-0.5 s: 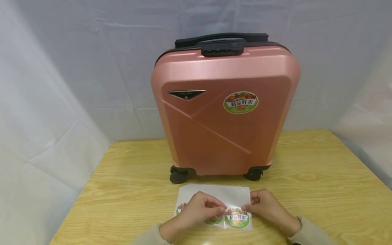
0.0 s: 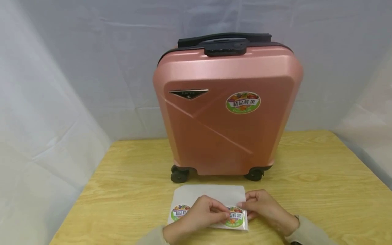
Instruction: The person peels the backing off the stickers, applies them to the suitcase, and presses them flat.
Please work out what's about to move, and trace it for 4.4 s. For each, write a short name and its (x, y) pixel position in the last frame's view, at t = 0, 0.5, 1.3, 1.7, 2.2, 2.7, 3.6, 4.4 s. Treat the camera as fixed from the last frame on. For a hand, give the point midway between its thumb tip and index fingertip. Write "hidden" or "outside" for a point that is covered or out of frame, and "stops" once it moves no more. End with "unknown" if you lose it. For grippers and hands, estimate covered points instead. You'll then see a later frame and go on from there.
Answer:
oval fruit sticker: (234, 217) (232, 216) (231, 212) (231, 212) (233, 213) (235, 216) (234, 216) (231, 209)
white sticker backing sheet: (209, 206) (208, 204) (206, 201) (206, 199) (207, 198) stops

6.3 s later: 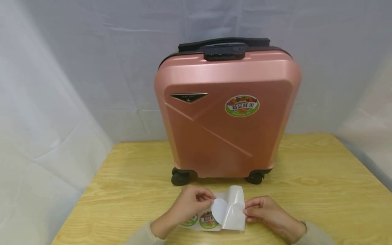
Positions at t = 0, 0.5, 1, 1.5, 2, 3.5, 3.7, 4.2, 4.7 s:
oval fruit sticker: (220, 211) (214, 207) (216, 199) (220, 191) (224, 186) (224, 172) (225, 173) (229, 176) (231, 176)
left hand: (209, 198) (204, 194) (203, 188) (205, 181) (209, 178) (224, 178) (224, 178) (211, 172) (213, 172)
right hand: (236, 208) (238, 208) (241, 211) (241, 200) (229, 191) (224, 180) (224, 182) (232, 180) (235, 180)

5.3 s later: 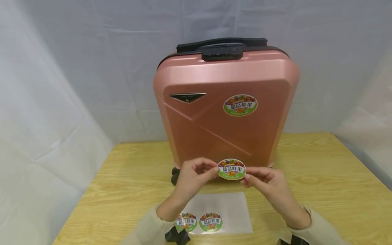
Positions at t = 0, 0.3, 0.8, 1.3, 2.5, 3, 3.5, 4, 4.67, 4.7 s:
oval fruit sticker: (232, 169) (233, 162) (233, 148) (235, 137) (238, 129) stops
left hand: (212, 167) (213, 161) (214, 147) (215, 136) (218, 129) stops
right hand: (237, 172) (238, 165) (240, 150) (240, 138) (244, 131) stops

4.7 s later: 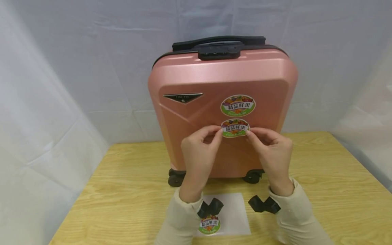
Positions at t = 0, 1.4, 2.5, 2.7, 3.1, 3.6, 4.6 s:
left hand: (216, 128) (215, 129) (223, 127) (225, 127) (227, 126) (231, 125) (240, 123)

